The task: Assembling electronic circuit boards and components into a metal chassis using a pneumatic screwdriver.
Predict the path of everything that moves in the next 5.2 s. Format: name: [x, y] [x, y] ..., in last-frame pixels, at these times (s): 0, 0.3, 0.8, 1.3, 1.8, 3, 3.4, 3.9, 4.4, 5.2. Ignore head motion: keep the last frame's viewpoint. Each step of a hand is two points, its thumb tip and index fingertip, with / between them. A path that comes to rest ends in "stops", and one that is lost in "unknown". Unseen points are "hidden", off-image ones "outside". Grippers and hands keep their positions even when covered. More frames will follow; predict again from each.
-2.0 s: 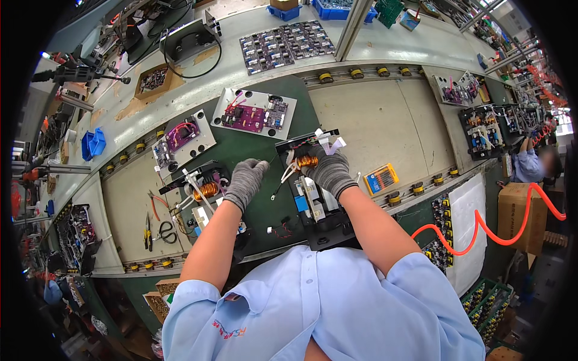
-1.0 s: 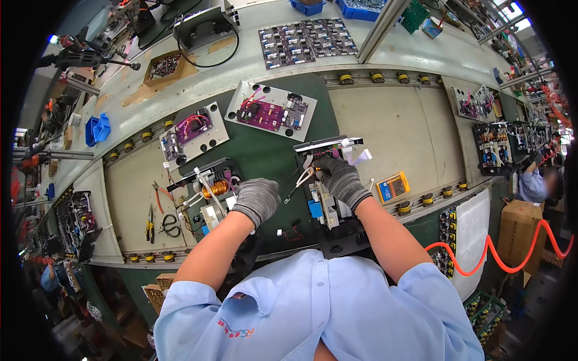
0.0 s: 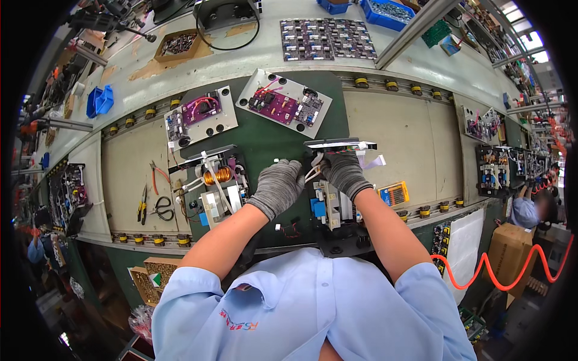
left hand: [301, 178]/[294, 172] [305, 188]/[294, 179] [309, 171]/[304, 172] [312, 187]/[316, 178] [307, 194]/[310, 188] [341, 179]/[338, 171] [264, 206]/[257, 202] [258, 235]/[257, 218] [219, 230]/[216, 224] [178, 148]/[181, 148]
right hand: [320, 160]/[318, 153] [321, 159]/[324, 158] [321, 173]/[327, 165] [321, 168]/[322, 162] [334, 180]/[336, 172] [337, 237]/[342, 230] [331, 240]/[338, 234] [332, 234]/[342, 234] [343, 229]/[351, 227] [363, 219]/[370, 221]

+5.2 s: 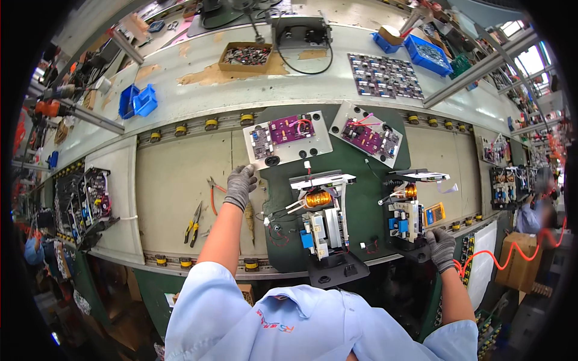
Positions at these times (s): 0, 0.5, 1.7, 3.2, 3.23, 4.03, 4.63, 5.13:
metal plate with purple circuit board: [287, 139] [287, 139] [220, 213] [253, 261] [252, 261] [294, 236] [335, 244] [334, 244]
left hand: [249, 166]/[249, 166] [275, 163]/[277, 163] [189, 210]/[195, 197] [227, 255]/[228, 230] [227, 253]/[229, 227] [255, 229]/[258, 201] [285, 239]/[290, 211] [294, 239]/[295, 211]
right hand: [429, 233]/[432, 234] [427, 232]/[429, 233] [425, 225]/[427, 223] [320, 259]/[314, 253] [324, 255]/[315, 249] [338, 241]/[327, 230] [356, 243]/[349, 232] [361, 254]/[350, 242]

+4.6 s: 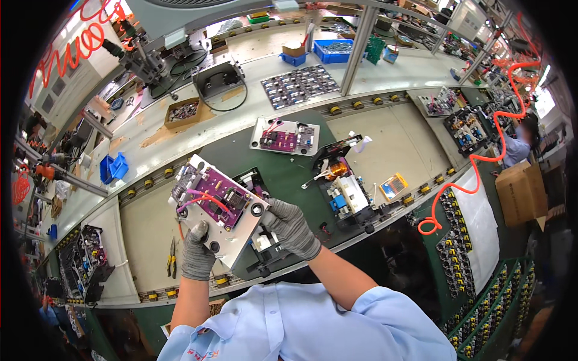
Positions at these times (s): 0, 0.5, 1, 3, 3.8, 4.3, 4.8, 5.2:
metal plate with purple circuit board: [219, 208] [229, 211] [235, 214] [269, 216] [264, 214] [263, 223] stops
left hand: [203, 226]/[213, 209] [210, 225]/[216, 208] [217, 230]/[222, 209] [259, 171]/[246, 177] [255, 172]/[250, 171] [255, 167]/[244, 168] [257, 174]/[247, 174] [255, 173]/[245, 175]
right hand: [260, 215]/[254, 209] [275, 227]/[266, 221] [283, 238]/[278, 229] [278, 177]/[278, 184] [271, 168]/[272, 180] [263, 183]/[271, 190] [264, 185]/[272, 196] [263, 185]/[273, 196]

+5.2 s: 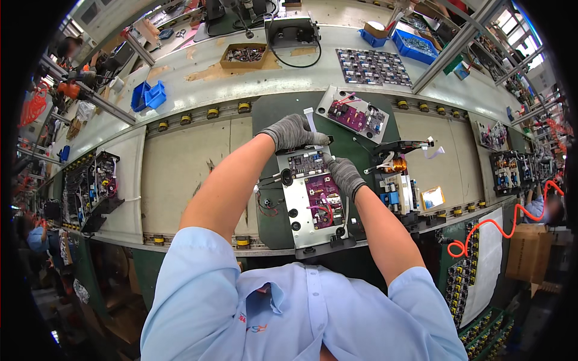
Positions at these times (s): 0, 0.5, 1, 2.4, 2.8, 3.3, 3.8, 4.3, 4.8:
left hand: [329, 143]/[312, 140] [269, 161]/[260, 149] [273, 198]/[278, 193] [285, 178]/[289, 175] [283, 175]/[288, 175] [292, 165]/[291, 162] [281, 164]/[276, 171] [257, 168]/[264, 180] [233, 187]/[238, 185]
right hand: [324, 155]/[328, 169] [354, 193]/[363, 179] [306, 244]/[311, 229] [298, 247]/[312, 233] [299, 245]/[312, 234] [298, 244]/[306, 229] [300, 243]/[307, 231] stops

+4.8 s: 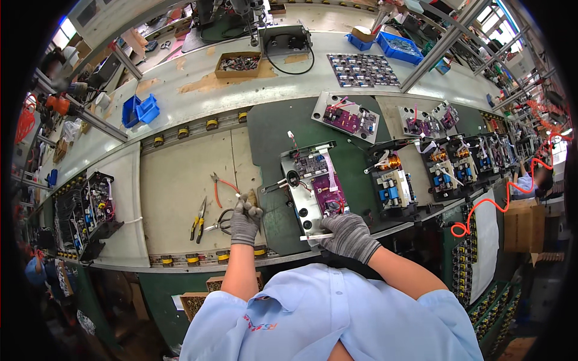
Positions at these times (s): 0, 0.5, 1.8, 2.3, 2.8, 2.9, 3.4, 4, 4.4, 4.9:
left hand: [238, 198]/[243, 196] [279, 181]/[275, 177] [286, 171]/[277, 177] [295, 196]/[284, 169] [248, 184]/[245, 175] [247, 181]/[241, 172] [364, 219]/[355, 217] [358, 198]/[351, 196] [377, 211]/[369, 204] [374, 175]/[366, 172]
right hand: [320, 238]/[325, 229] [318, 240]/[323, 231] [318, 240]/[321, 230] [368, 218]/[374, 203] [424, 212]/[426, 202] [427, 210]/[429, 200] [413, 222]/[410, 205] [418, 229]/[418, 214] [418, 229]/[416, 215] [416, 236]/[416, 221]

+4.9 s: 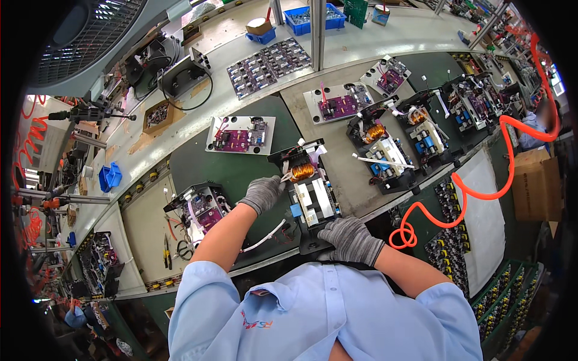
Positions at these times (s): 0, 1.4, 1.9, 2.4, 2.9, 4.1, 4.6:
metal plate with purple circuit board: [240, 135] [242, 138] [237, 155] [239, 157] [192, 140] [203, 204] [201, 205]
left hand: [282, 186]/[275, 185] [257, 119]/[247, 115] [237, 155]/[234, 147] [227, 161]/[225, 158] [176, 145]/[178, 146] [185, 212]/[194, 201] [183, 214]/[193, 202]
right hand: [321, 257]/[326, 237] [328, 251]/[320, 233] [320, 255]/[319, 232] [318, 255]/[321, 232] [322, 252]/[322, 231] [298, 262]/[299, 250] [305, 256]/[303, 246]

